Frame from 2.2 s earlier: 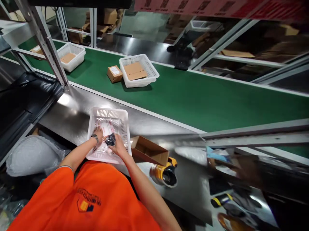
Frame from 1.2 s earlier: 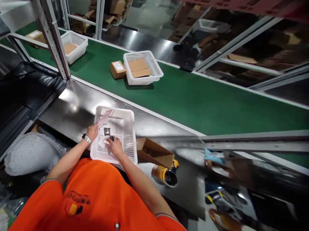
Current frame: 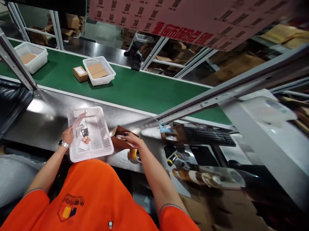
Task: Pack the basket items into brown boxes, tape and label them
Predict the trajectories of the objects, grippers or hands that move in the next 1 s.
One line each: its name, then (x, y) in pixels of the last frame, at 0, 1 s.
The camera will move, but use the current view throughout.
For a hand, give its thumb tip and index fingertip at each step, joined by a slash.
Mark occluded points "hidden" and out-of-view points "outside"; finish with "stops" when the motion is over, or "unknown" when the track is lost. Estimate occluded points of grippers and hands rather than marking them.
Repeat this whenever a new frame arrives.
right hand: (119, 136)/(120, 133) (88, 146)/(83, 129)

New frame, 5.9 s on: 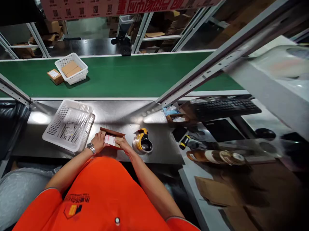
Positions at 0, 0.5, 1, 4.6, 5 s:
yellow tape dispenser: (143, 141) (143, 141) (143, 141) (131, 158) (141, 139)
left hand: (109, 143)/(105, 138) (108, 140)/(99, 127) (105, 133)/(104, 132) (108, 136)/(109, 134) (104, 144)/(106, 132)

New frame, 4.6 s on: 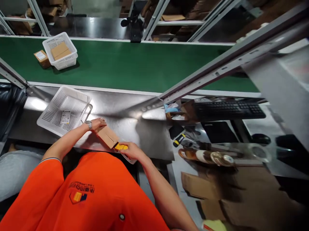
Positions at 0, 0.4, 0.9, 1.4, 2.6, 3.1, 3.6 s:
small brown cardboard box: (107, 135) (107, 130) (109, 130) (108, 131) (112, 126) stops
yellow tape dispenser: (124, 150) (136, 133) stops
white shipping label: (66, 117) (66, 117) (66, 117) (66, 117) (95, 121) (112, 119) (111, 120)
left hand: (105, 128)/(105, 125) (99, 135)/(103, 123) (101, 139)/(105, 125) (105, 128)/(102, 120) (93, 129)/(92, 125) (113, 127)/(110, 126) (113, 128)/(112, 128)
right hand: (122, 153)/(121, 147) (129, 137)/(135, 129) (116, 130)/(112, 125) (110, 122)/(115, 116) (101, 121)/(105, 114) (115, 124)/(113, 127) (115, 130)/(114, 131)

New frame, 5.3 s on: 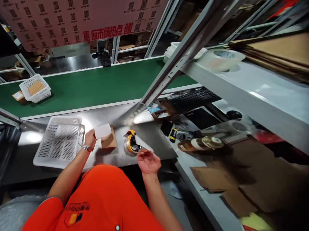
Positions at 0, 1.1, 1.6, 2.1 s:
white shipping label: (102, 131) hidden hidden (110, 138)
left hand: (95, 128)/(95, 131) (117, 137)/(110, 128) unknown

